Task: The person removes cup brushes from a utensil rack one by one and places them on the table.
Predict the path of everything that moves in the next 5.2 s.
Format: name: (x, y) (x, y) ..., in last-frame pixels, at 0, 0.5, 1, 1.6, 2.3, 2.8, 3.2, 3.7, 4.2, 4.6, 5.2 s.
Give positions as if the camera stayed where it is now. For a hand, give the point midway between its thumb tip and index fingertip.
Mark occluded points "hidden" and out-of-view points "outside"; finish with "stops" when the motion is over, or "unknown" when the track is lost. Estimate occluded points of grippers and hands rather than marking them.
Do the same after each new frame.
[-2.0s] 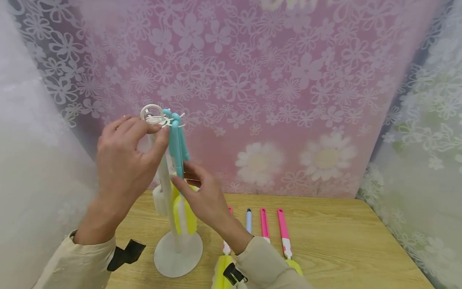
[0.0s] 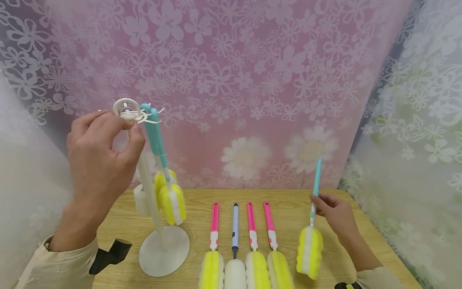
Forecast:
teal-handled yellow sponge brush: (313, 223) (307, 242) (301, 245) (295, 245) stops
left hand: (141, 129) (141, 130) (141, 130) (140, 130) (141, 129) (141, 131) (140, 130) (133, 130) (127, 130) (139, 131) (141, 132)
right hand: (316, 195) (307, 221) (298, 225) (292, 230) (292, 230) (292, 229) (294, 226) (296, 226) (298, 226) (298, 218) (269, 193)

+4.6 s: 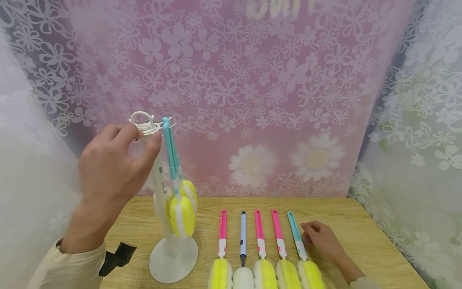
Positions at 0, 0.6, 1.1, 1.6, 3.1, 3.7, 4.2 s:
teal-handled yellow sponge brush: (176, 186) (176, 186) (176, 186) (176, 186) (190, 183) (274, 186) (318, 204)
right hand: (306, 226) (275, 200) (253, 188) (204, 172) (195, 169) (281, 173) (326, 188)

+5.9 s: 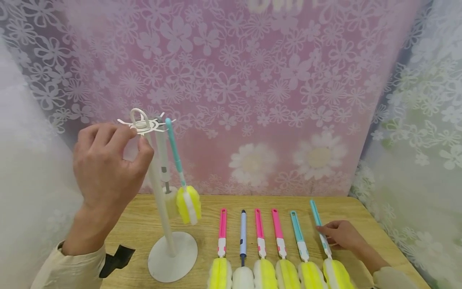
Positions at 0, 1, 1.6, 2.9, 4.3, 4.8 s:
teal-handled yellow sponge brush: (182, 177) (182, 177) (182, 177) (182, 177) (171, 188) (178, 190)
left hand: (142, 137) (142, 139) (141, 137) (140, 138) (153, 135) (152, 137)

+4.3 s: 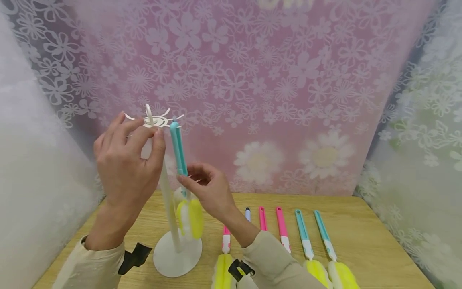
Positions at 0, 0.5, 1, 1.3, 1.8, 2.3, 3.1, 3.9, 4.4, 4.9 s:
teal-handled yellow sponge brush: (185, 185) (192, 186) (256, 181) (298, 178) (379, 192) (383, 233) (359, 251) (351, 249) stops
right hand: (186, 174) (195, 173) (257, 166) (303, 165) (385, 181) (384, 211) (354, 237) (349, 242) (347, 241) (353, 235)

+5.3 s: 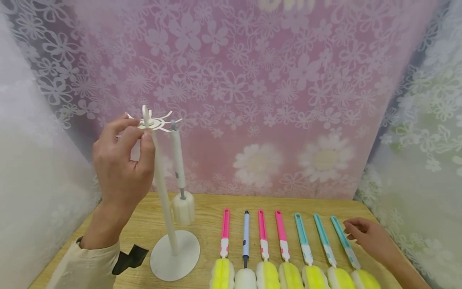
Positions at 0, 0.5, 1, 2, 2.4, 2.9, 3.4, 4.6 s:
white-handled white sponge brush: (180, 174) (180, 174) (180, 174) (180, 174) (180, 178) (184, 178) (229, 171) (403, 225)
left hand: (153, 136) (148, 134) (148, 131) (167, 133) stops
right hand: (347, 223) (319, 211) (282, 200) (191, 171) (181, 170) (186, 171) (230, 164) (408, 210)

